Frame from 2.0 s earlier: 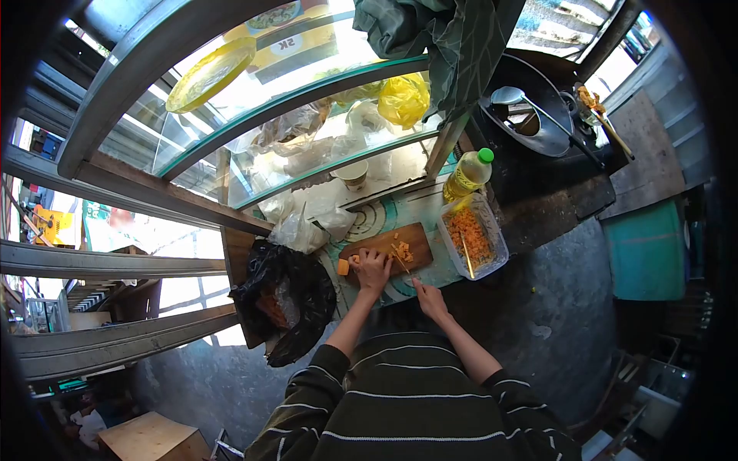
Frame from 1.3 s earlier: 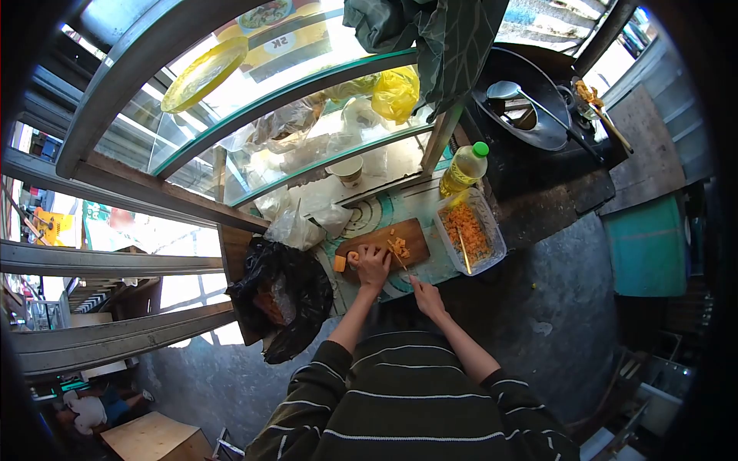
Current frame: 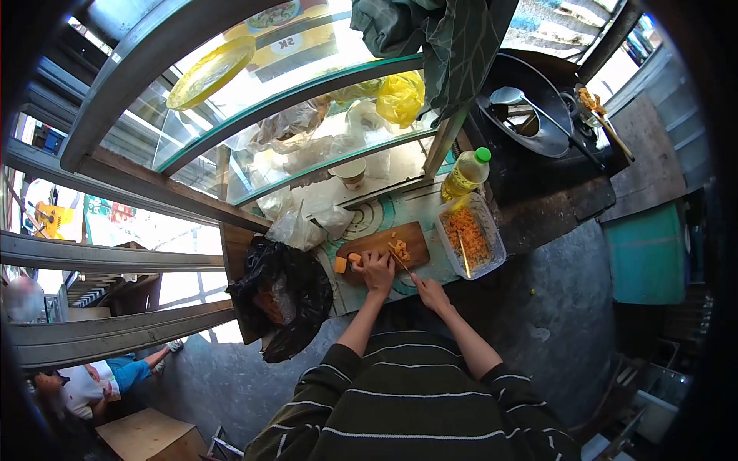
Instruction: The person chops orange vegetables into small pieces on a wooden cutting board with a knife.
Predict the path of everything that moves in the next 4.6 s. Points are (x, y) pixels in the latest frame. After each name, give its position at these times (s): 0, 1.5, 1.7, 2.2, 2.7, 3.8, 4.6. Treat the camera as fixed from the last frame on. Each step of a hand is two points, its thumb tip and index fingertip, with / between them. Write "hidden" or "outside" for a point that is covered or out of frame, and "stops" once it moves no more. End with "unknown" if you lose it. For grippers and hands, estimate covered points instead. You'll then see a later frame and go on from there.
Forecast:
kitchen knife: (405, 267) (420, 262) (424, 262) (408, 275) (401, 274) stops
left hand: (391, 259)/(388, 254) (405, 245)/(399, 236) (388, 243)/(386, 237) (372, 256)/(370, 251) (385, 260)/(377, 258) stops
right hand: (412, 275)/(418, 288) (430, 276)/(437, 277) (435, 278)/(443, 281) (415, 285)/(417, 300) (412, 285)/(412, 301) (410, 286)/(414, 294) (408, 284)/(412, 294)

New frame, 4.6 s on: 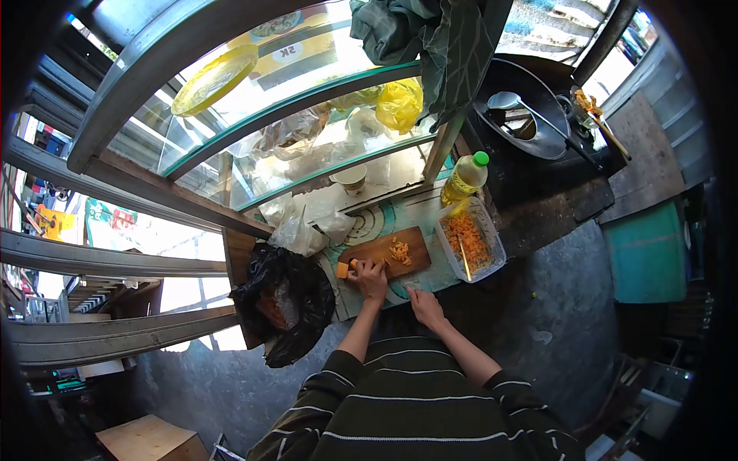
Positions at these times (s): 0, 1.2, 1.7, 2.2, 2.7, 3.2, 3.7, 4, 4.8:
kitchen knife: (402, 282) (401, 282) (414, 274) (426, 272) (408, 272) (408, 274) (402, 278) (401, 279) (390, 266)
orange carrot chunk: (354, 264) (354, 264) (354, 264) (354, 264) (357, 265) (380, 262) stops
left hand: (384, 265)/(382, 263) (385, 266)/(382, 263) (392, 265)/(389, 261) (397, 252)/(393, 249) (363, 271)/(352, 263) (385, 272)/(373, 256) (388, 270)/(378, 258) stops
right hand: (410, 288)/(414, 299) (409, 286)/(415, 299) (421, 286)/(427, 291) (439, 290)/(444, 288) (418, 282)/(418, 292) (417, 282)/(416, 292) (411, 284)/(413, 289) (411, 284)/(414, 289) (402, 275)/(409, 282)

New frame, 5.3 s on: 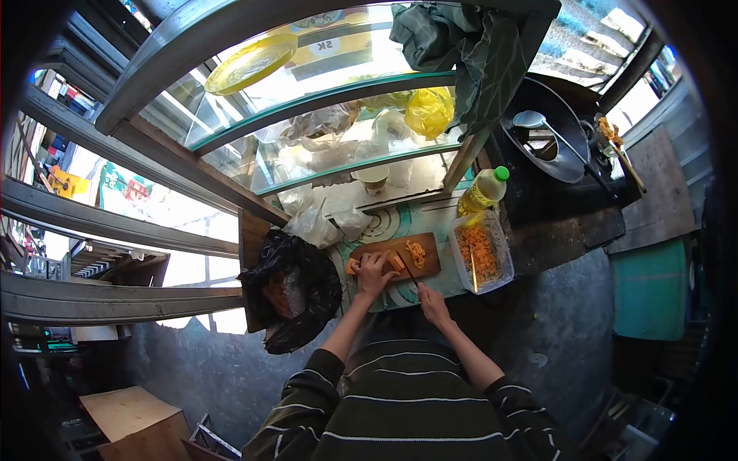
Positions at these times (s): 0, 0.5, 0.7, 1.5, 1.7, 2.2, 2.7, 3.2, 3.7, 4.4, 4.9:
right hand: (421, 285)/(419, 295) (419, 288)/(417, 295) (418, 286)/(416, 293) (415, 279)/(417, 291) (416, 285)/(418, 295) (413, 279)/(416, 291) (410, 274)/(412, 288) (418, 278)/(418, 296) stops

